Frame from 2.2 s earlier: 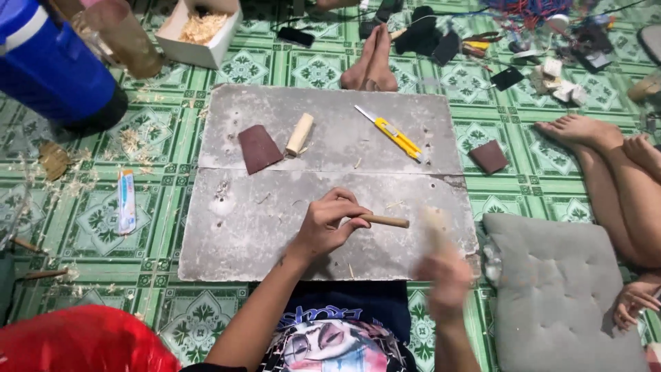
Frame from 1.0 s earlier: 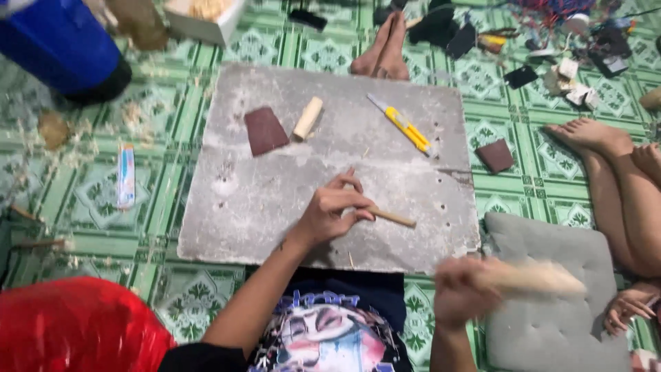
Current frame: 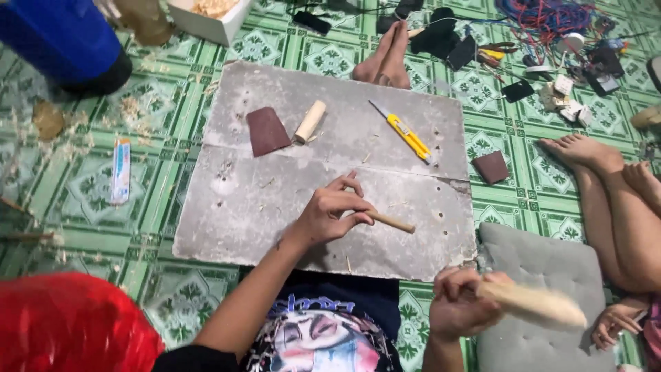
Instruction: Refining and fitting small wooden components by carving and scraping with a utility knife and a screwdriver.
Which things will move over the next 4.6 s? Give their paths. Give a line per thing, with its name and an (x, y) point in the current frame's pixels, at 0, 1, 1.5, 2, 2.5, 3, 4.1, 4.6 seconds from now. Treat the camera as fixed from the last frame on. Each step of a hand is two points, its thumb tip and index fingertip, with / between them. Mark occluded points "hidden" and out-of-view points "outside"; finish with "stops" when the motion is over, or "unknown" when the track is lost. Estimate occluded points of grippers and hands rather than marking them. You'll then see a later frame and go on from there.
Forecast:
wooden-handled carving chisel: (385, 219) (390, 221) (389, 220) (386, 226) (384, 219) (394, 223) (374, 264) (380, 262)
tapered rounded wooden piece: (529, 303) (452, 256) (461, 252) (536, 272) (400, 204) (400, 183) stops
short wooden dowel with a hole in its end: hidden hidden hidden hidden hidden (353, 204) (339, 242) (333, 241)
left hand: (373, 223)/(375, 213) (373, 225)/(376, 215) (373, 225)/(377, 215) (370, 223)/(374, 216) (375, 221)/(377, 211) (363, 220)/(363, 202) (361, 262)/(341, 241) (360, 268)/(337, 249)
right hand: (455, 283)/(442, 267) (470, 277)/(450, 264) (452, 278)/(449, 269) (477, 293)/(485, 251) (399, 220)/(414, 219) (386, 231)/(411, 188) (378, 270)/(373, 248) (385, 269)/(383, 250)

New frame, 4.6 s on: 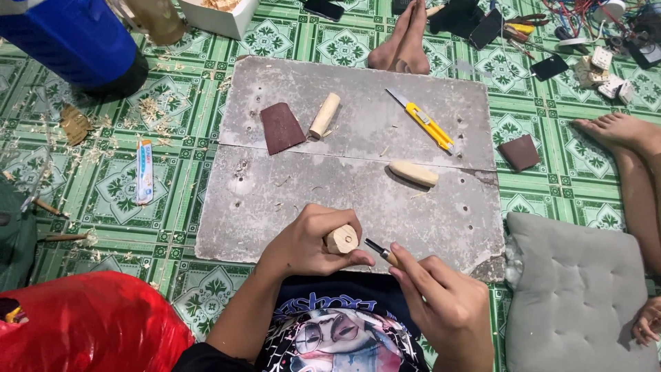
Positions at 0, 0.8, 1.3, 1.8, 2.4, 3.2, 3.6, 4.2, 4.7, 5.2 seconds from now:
wooden-handled carving chisel: (393, 259) (394, 266) (390, 274) (384, 248) (387, 246) (396, 225) (389, 221) (386, 226) (385, 225) (393, 215)
short wooden dowel with a hole in its end: (343, 240) (347, 257) (350, 258) (350, 236) (350, 237) (359, 208) (355, 202) (353, 207) (354, 207) (363, 200)
left hand: (372, 266)/(348, 247) (370, 282)/(359, 263) (369, 276)/(362, 263) (363, 248)/(353, 236) (365, 250)/(352, 247) (378, 222)/(367, 204) (376, 219)/(364, 198) (374, 223)/(362, 205) (372, 223)/(361, 205) (376, 213)/(372, 198)
right hand: (398, 267)/(395, 248) (404, 275)/(395, 255) (406, 286)/(393, 259) (394, 254)/(385, 235) (392, 254)/(382, 238) (399, 236)/(401, 211) (390, 232)/(388, 205) (388, 235)/(387, 211) (387, 234)/(384, 211) (394, 221)/(392, 205)

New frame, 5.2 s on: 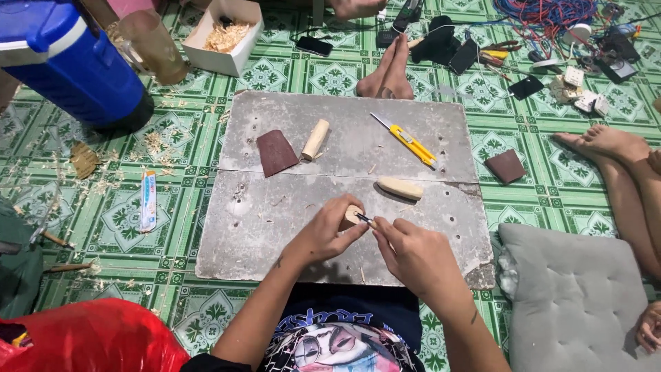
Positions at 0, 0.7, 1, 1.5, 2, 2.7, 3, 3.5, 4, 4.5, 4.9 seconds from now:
wooden-handled carving chisel: (378, 226) (362, 228) (376, 231) (383, 230) (382, 227) (380, 223) (382, 223) (379, 228) (378, 225) (374, 224) (371, 221)
tapered rounded wooden piece: (400, 188) (400, 188) (400, 188) (400, 188) (414, 201) (495, 243) (518, 269) (529, 266) (417, 246) (439, 263) (479, 249)
short wooden dowel with a hole in its end: (351, 215) (335, 218) hidden hidden hidden hidden hidden hidden hidden hidden hidden
left hand: (364, 226)/(360, 213) (353, 233)/(348, 213) (373, 239)/(368, 226) (367, 227)/(371, 224) (366, 224)/(374, 221) (364, 221)/(368, 214) (362, 222)/(368, 216) (361, 228)/(368, 223) (360, 226)/(366, 218) (356, 224)/(363, 216) (355, 220)/(362, 213)
right hand: (380, 232)/(377, 217) (370, 235)/(361, 225) (375, 233)/(361, 205) (407, 205)/(412, 173) (420, 219)/(428, 202) (475, 266)/(452, 262) (465, 276)/(453, 266) (480, 283)/(472, 292) (422, 265)/(410, 267) (456, 271)/(437, 282) (443, 263)/(424, 270)

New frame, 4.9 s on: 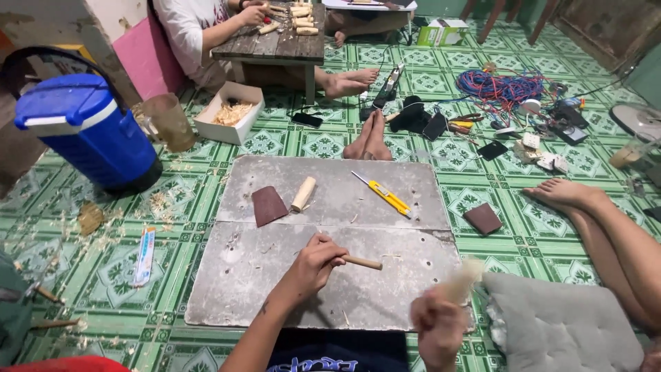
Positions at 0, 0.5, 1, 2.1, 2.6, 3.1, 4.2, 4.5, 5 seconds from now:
tapered rounded wooden piece: (459, 285) (406, 275) (400, 281) (397, 277) (422, 272) (393, 276) (528, 287) (486, 271) (464, 280)
left hand: (342, 259)/(348, 253) (341, 260)/(346, 254) (346, 264)/(350, 257) (344, 260)/(345, 239) (345, 260)/(352, 252) (346, 259)/(349, 255) stops
right hand: (428, 301)/(410, 309) (401, 293)/(391, 296) (398, 297)/(389, 304) (395, 299)/(389, 302) (411, 290)/(402, 293) (410, 289)/(392, 296) (474, 289)/(461, 288) (470, 291)/(451, 283) (441, 296)/(429, 285)

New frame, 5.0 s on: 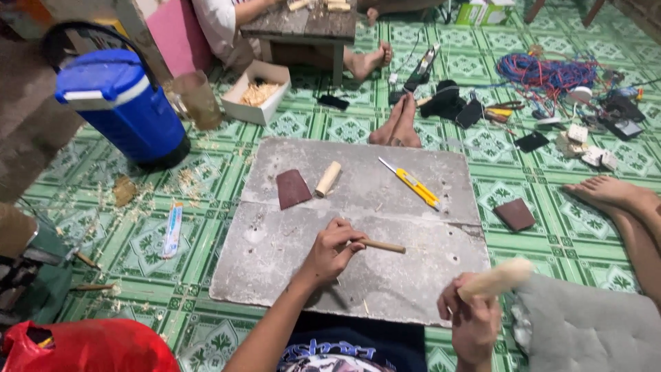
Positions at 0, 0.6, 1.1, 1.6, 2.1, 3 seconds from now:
tapered rounded wooden piece: (496, 281) (541, 293) (431, 267) (546, 304) (474, 259) (524, 288)
right hand: (468, 295)/(455, 282) (493, 297)/(476, 299) (433, 292)/(423, 300) (473, 300)/(467, 300) (460, 290)/(447, 296) (464, 292)/(457, 287)

